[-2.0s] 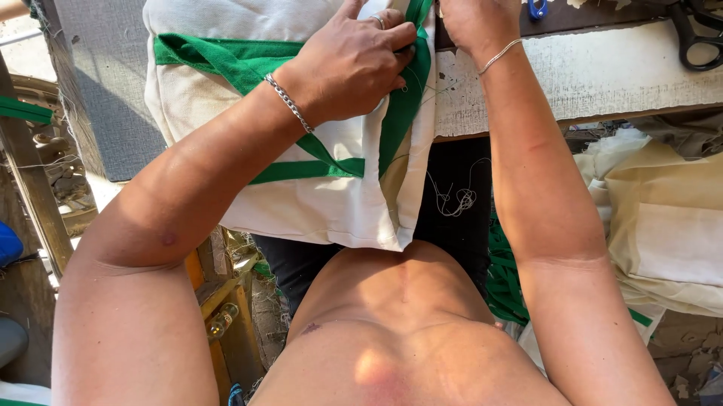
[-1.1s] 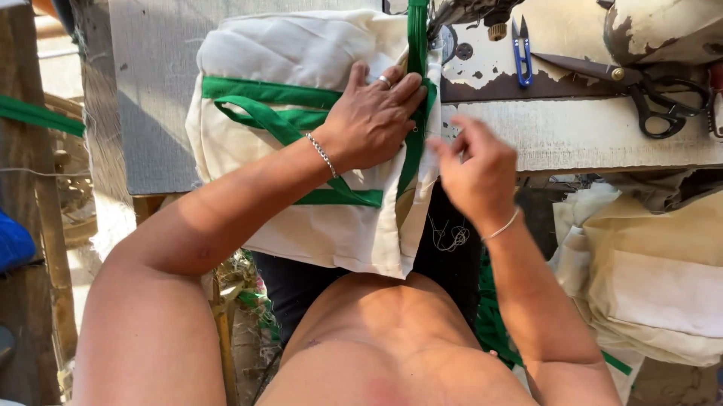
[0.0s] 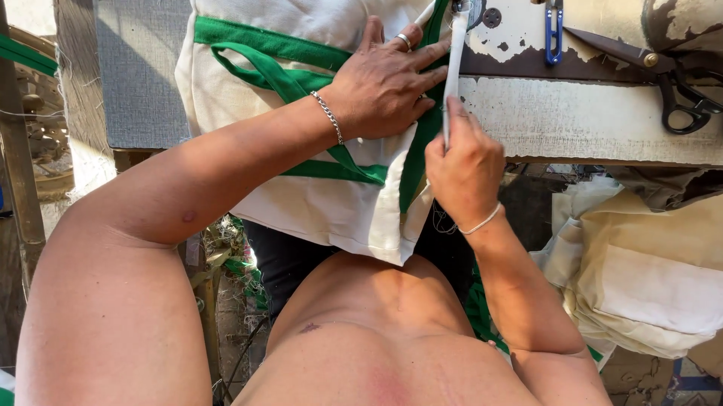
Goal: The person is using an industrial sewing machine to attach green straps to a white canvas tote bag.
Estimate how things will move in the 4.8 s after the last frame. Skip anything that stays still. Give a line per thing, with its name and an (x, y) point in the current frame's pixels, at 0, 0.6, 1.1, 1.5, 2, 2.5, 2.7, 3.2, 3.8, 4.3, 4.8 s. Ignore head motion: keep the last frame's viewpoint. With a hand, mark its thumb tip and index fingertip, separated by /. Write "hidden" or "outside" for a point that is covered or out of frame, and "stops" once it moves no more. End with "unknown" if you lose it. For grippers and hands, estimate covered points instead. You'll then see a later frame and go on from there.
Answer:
white canvas tote bag with green straps: (316, 101) (320, 105) (326, 100) (327, 101) (336, 94) (345, 64) (348, 62) (369, 58) (361, 77) (356, 70) (355, 71)
left hand: (435, 105)/(459, 64) (438, 100)/(436, 80) (436, 118)/(445, 70) (443, 116)/(446, 67) (449, 114)/(452, 66) (456, 68)/(460, 20) (456, 64)/(461, 19) (442, 232)/(429, 171) (434, 257)/(435, 220) (413, 197)/(432, 192) (418, 223)/(462, 192)
right hand: (447, 136)/(451, 95) (440, 106)/(439, 100) (440, 120)/(443, 93) (438, 119)/(437, 93) (446, 119)/(444, 95) (450, 76)/(447, 52) (446, 74)/(445, 50) (469, 67)/(463, 57) (457, 230)/(452, 232) (431, 225)/(434, 220) (442, 232)/(440, 227)

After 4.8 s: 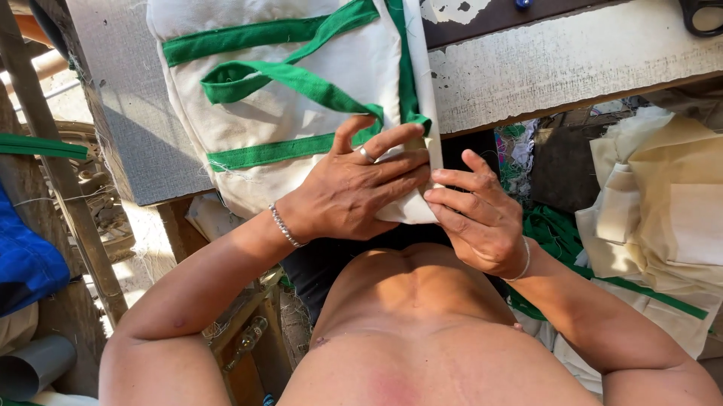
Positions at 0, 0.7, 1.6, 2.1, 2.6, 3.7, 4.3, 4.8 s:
white canvas tote bag with green straps: (299, 81) (305, 75) (255, 62) (272, 3) outside (302, 60) (296, 76) (291, 85)
left hand: (408, 210)/(438, 171) (385, 176)/(415, 134) (277, 136)/(340, 117) (280, 54)/(266, 23) outside (368, 169)/(401, 166) (416, 76)/(417, 27) (418, 82)/(408, 22)
right hand: (427, 215)/(425, 211) (425, 207)/(423, 204) (349, 199)/(332, 191) (308, 127)/(342, 79) (301, 90)/(321, 28) (517, 88)/(566, 58) (460, 20)/outside unknown

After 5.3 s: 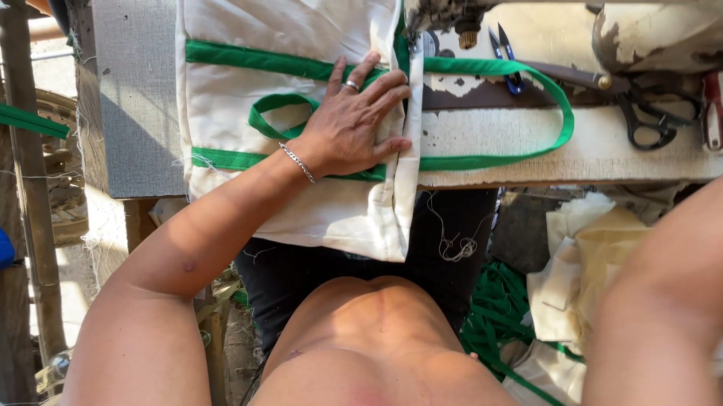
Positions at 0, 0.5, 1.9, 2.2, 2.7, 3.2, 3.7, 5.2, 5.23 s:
white canvas tote bag with green straps: (296, 113) (300, 120) (306, 114) (305, 116) (316, 117) (308, 118) (313, 125) (308, 129) (308, 129)
left hand: (412, 144)/(410, 90) (412, 147)/(403, 88) (417, 112)/(413, 72) (418, 110)/(413, 72) (404, 224)/(387, 181) (378, 271)/(378, 241) (395, 272)/(387, 207) (381, 269)/(404, 221) (381, 269)/(404, 221)
right hand: (696, 152)/(686, 118) (430, 95)/(437, 60) (417, 112)/(414, 74) (418, 106)/(414, 71) (431, 174)/(436, 181) (390, 237)/(406, 228) (399, 255)/(395, 250) (403, 260)/(395, 262) (402, 259)/(395, 262)

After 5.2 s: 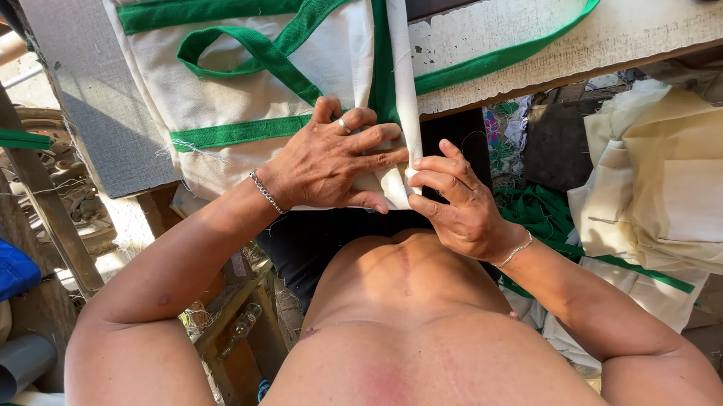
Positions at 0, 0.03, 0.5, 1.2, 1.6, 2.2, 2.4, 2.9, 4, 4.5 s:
white canvas tote bag with green straps: (271, 70) (272, 71) (272, 70) (276, 72) (274, 67) (278, 61) (274, 59) (279, 60) (279, 65) (283, 42)
left hand: (392, 215)/(409, 155) (393, 214)/(409, 155) (401, 202)/(387, 130) (399, 187)/(398, 116) (410, 137)/(394, 57) (402, 142)/(401, 70) (416, 118)/(410, 29) (404, 171)/(400, 119) (404, 180)/(408, 111) (399, 158)/(405, 90)
right hand: (416, 199)/(408, 204) (415, 199)/(408, 204) (418, 203)/(409, 205) (426, 194)/(412, 199) (433, 201)/(416, 203) (434, 193)/(417, 201) (436, 196)/(417, 202) (432, 196)/(416, 200) (442, 197)/(425, 199) (440, 179)/(424, 176)

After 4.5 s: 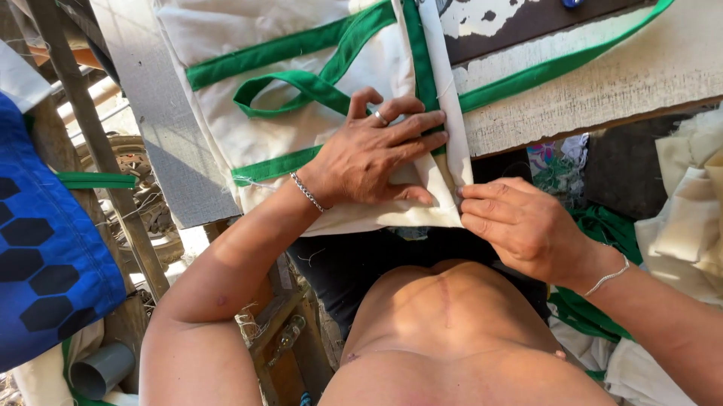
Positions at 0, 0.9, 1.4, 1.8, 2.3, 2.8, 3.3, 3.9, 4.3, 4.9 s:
white canvas tote bag with green straps: (322, 101) (317, 73) (205, 119) (107, 310) (108, 329) (208, 96) (256, 55) (253, 53) (258, 64) (256, 65)
left hand: (434, 207)/(441, 138) (429, 166)/(438, 102) (330, 184)/(335, 133) unknown
right hand: (477, 229)/(461, 224) (470, 192)/(457, 185) (374, 199)/(374, 203) (203, 343)/(207, 342) (204, 358)/(203, 352) (374, 183)/(364, 189) (416, 166)/(415, 167) stops

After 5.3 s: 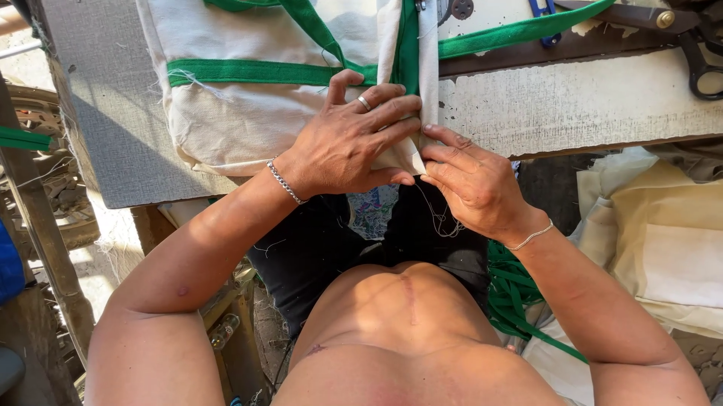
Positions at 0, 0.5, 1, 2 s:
left hand: (418, 183)/(417, 123) (414, 178)/(425, 119) (421, 173)/(429, 111) (421, 182)/(418, 120)

